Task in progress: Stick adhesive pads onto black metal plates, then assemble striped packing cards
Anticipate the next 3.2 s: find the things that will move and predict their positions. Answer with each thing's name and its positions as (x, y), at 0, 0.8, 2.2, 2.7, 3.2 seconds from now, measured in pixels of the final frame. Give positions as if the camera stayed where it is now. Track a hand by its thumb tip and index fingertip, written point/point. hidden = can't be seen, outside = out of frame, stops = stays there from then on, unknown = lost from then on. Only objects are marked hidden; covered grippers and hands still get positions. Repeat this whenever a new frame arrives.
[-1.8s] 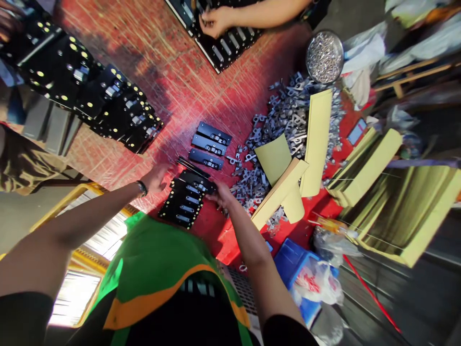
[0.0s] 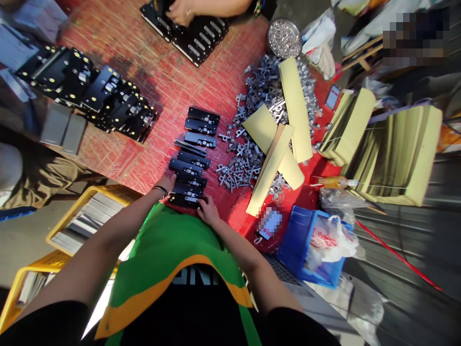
stack of black metal plates: (188, 183) (189, 174) (189, 178) (186, 174) (188, 171)
right hand: (198, 211)/(196, 203) (219, 166)/(218, 168) (198, 176)/(200, 171) (187, 186)/(190, 184) (262, 197)/(271, 192)

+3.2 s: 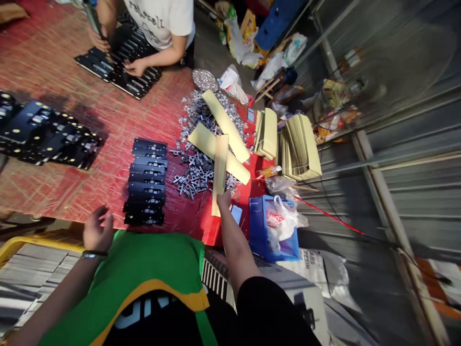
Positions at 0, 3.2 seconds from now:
long yellow adhesive pad sheet: (220, 173) (52, 226)
left hand: (119, 215)/(111, 209) (91, 213)/(87, 215)
right hand: (219, 195)/(226, 190) (139, 162)/(136, 160)

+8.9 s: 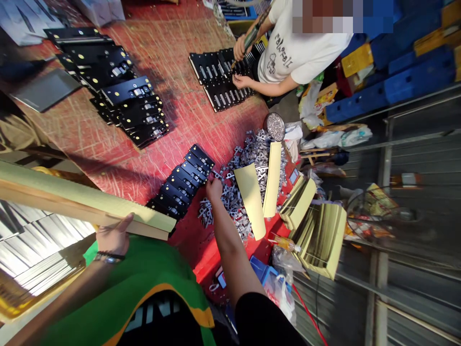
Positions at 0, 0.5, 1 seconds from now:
right hand: (207, 181)/(207, 182) (201, 186)/(201, 185) (198, 188)/(200, 188)

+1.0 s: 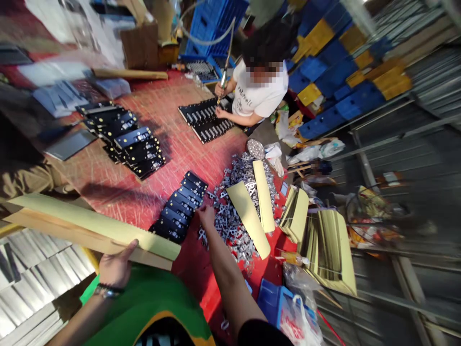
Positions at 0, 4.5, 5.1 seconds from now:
long yellow adhesive pad sheet: (97, 230) (193, 273) (161, 257)
left hand: (138, 237)/(134, 238) (170, 238)/(166, 228) unknown

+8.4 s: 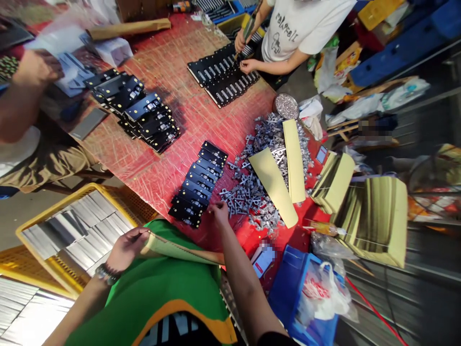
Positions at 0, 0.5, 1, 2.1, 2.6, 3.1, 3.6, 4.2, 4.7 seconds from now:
long yellow adhesive pad sheet: (184, 251) (186, 245) (175, 239) (178, 237) (180, 238) (192, 228) (190, 228) (194, 230) (197, 217)
left hand: (151, 233)/(152, 234) (152, 226)/(152, 228) (158, 224)/(158, 220) (166, 223)/(169, 213) (164, 224)/(167, 213) (160, 216)/(161, 212) (164, 216)/(163, 213) (164, 215)/(163, 213) (170, 201)/(166, 200)
right hand: (209, 207)/(214, 203) (210, 205)/(211, 202) (190, 215)/(190, 216) (181, 222)/(181, 221) (181, 223)/(181, 227) (210, 195)/(211, 199) (211, 193)/(211, 195) (214, 183)/(215, 182) (231, 180)/(230, 177)

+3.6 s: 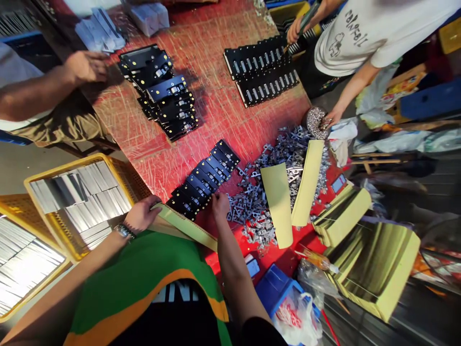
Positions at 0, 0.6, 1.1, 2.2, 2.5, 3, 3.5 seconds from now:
long yellow adhesive pad sheet: (184, 226) (188, 229) (194, 219) (230, 174) (228, 169) (227, 165) (235, 166)
left hand: (162, 207)/(162, 203) (162, 207)/(162, 203) (172, 197)/(168, 193) (218, 159)/(219, 163) (218, 159)/(219, 163) (217, 156)/(218, 158) (225, 145)/(224, 149)
right hand: (214, 194)/(214, 196) (220, 186)/(222, 184) (239, 189)/(239, 186) (254, 95)/(256, 92) (254, 99)/(260, 93) (258, 97)/(260, 93) (235, 173)/(230, 163)

